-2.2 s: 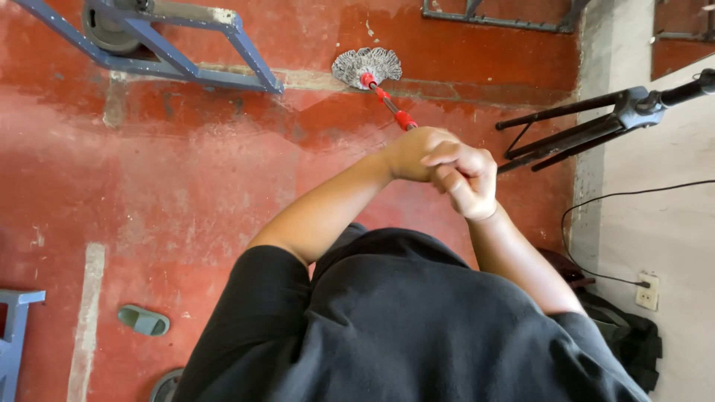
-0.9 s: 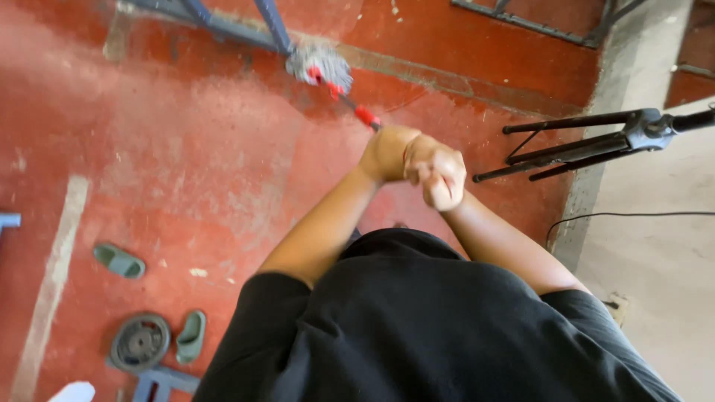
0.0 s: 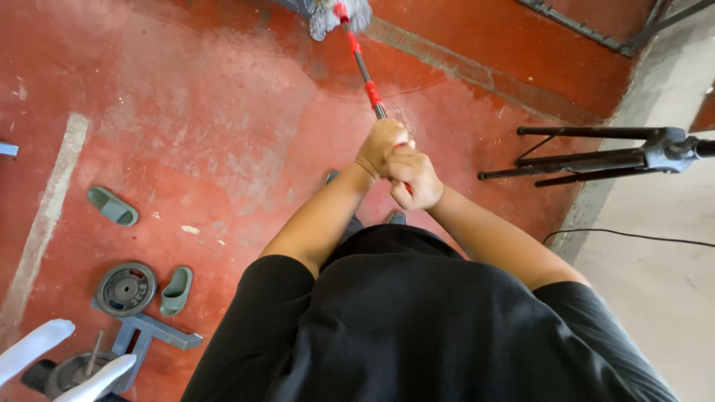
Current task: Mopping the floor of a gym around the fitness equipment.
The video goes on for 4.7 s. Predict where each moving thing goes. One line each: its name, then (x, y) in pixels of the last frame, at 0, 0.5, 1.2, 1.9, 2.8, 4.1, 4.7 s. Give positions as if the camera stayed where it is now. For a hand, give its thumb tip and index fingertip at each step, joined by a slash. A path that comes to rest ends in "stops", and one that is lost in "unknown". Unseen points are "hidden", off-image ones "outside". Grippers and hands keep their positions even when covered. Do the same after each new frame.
red-handled string mop: (371, 89) (377, 71) (375, 100) (389, 93) outside outside outside
left hand: (428, 137)/(417, 138) (428, 127)/(411, 140) (418, 147)/(404, 154) (412, 136)/(409, 142) (376, 131)/(365, 87) outside outside
right hand: (413, 162)/(399, 168) (410, 145)/(386, 157) (382, 180)/(372, 188) (390, 169)/(384, 170) (384, 77)/(373, 69) outside outside

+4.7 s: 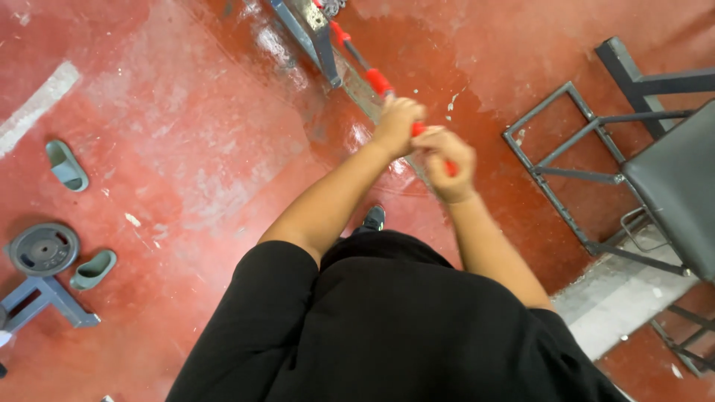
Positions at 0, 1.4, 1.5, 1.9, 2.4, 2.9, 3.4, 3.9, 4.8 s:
red-handled string mop: (377, 80) (404, 143) (403, 141) (392, 122) (344, 42) outside outside outside (339, 63)
left hand: (425, 135)/(420, 125) (436, 198)/(435, 191) (436, 198)/(435, 187) (437, 171)/(423, 168) (377, 110)/(382, 87) (313, 75)/(296, 37) (299, 74)/(284, 47) (300, 87)/(288, 58) (401, 132)/(389, 123)
right hand: (429, 154)/(413, 145) (461, 230)/(448, 224) (449, 229)/(441, 222) (453, 210)/(428, 209) (384, 121)/(367, 114) (307, 1)/(297, 0) (262, 8)/(251, 8) outside (358, 134)/(336, 137)

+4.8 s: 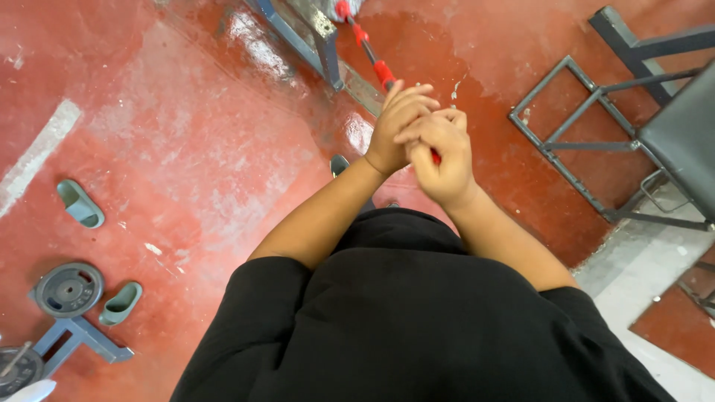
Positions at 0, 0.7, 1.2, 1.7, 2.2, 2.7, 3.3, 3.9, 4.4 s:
red-handled string mop: (382, 71) (342, 12) outside outside (312, 23) (301, 22) outside outside outside
left hand: (442, 130)/(429, 122) (387, 82)/(378, 81) (328, 36)/(330, 15) (331, 44)/(329, 38) (354, 100)/(350, 93) (344, 96)/(334, 98) outside outside outside
right hand: (416, 138)/(395, 143) (345, 78)/(345, 94) outside/(291, 16) (284, 9)/(294, 35) (305, 68)/(306, 98) (271, 73)/(284, 103) outside outside outside

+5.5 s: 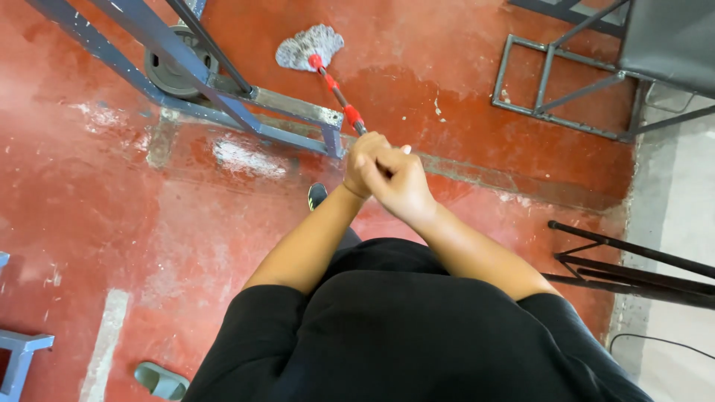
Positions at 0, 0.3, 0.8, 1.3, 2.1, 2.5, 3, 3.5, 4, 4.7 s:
red-handled string mop: (352, 114) (338, 88) outside outside outside (334, 39) (360, 89) (328, 6) outside outside
left hand: (397, 150)/(390, 164) (390, 130)/(370, 144) (313, 72)/(294, 33) (291, 30)/outside (295, 85)/(272, 49) (360, 120)/(359, 89) (405, 145)/(405, 142) (367, 69)/(358, 70) (337, 29)/(322, 26) (297, 72)/(278, 45)
right hand: (363, 163)/(370, 177) (343, 142)/(341, 153) (294, 7)/(301, 28) outside (285, 10)/(299, 30) (349, 95)/(356, 112) (352, 152)/(358, 162) (320, 67)/(330, 62) (292, 16)/(283, 8) outside

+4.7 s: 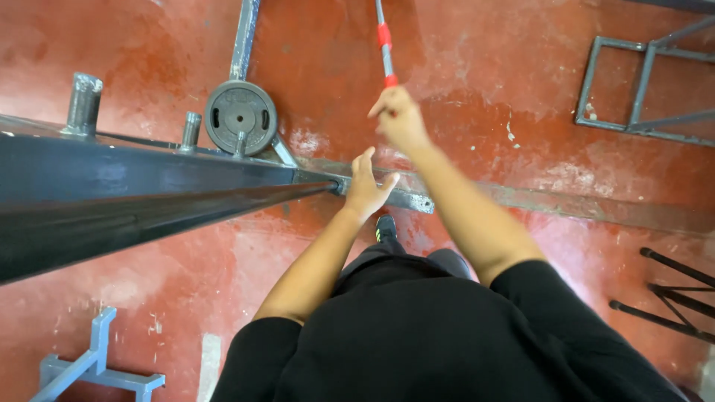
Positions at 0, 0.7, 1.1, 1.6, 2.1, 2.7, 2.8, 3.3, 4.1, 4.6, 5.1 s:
red-handled string mop: (383, 35) (387, 35) (402, 47) (445, 137) (495, 261) (457, 146) (456, 103) (426, 102) (453, 89) (508, 237) (521, 279)
left hand: (396, 182)/(372, 150) (409, 169)/(379, 133) (407, 193)/(386, 162) (449, 209)/(434, 164) (509, 263)/(492, 231) (461, 191)/(442, 168) (444, 192)/(424, 165) (426, 187)/(410, 138) (431, 206)/(408, 171) (509, 264)/(508, 242) (552, 323)/(526, 308)
right hand: (387, 111)/(372, 115) (399, 123)/(393, 126) (422, 131)/(417, 141) (463, 204)/(454, 208) (528, 373)/(524, 370) (441, 224)/(434, 223) (441, 180)/(436, 179) (410, 194)/(405, 196) (454, 167)/(445, 171) (520, 323)/(510, 320) (510, 361)/(502, 340)

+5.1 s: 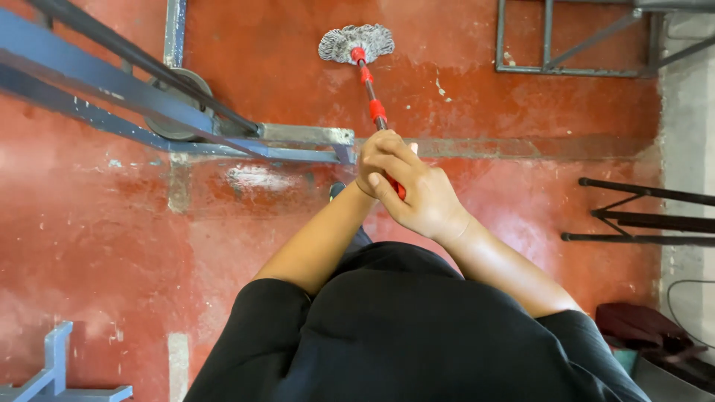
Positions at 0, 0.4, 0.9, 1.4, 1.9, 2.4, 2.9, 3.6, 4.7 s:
red-handled string mop: (377, 109) outside outside outside (349, 46) (408, 205) (383, 144) (322, 165) (425, 260)
left hand: (423, 161)/(405, 160) (371, 99)/(350, 56) (341, 115)/(329, 78) (339, 110)/(327, 89) (374, 124)/(370, 114) (448, 214)/(428, 226) (412, 175)/(405, 180) (385, 188)/(370, 184) (519, 272)/(505, 270)
right hand: (371, 179)/(363, 163) (347, 69)/(338, 66) (321, 74)/(316, 74) (333, 24)/(325, 19) (340, 119)/(329, 117) (425, 261)/(413, 255) (403, 211)/(388, 212) (352, 209)/(337, 214) (551, 319)/(522, 307)

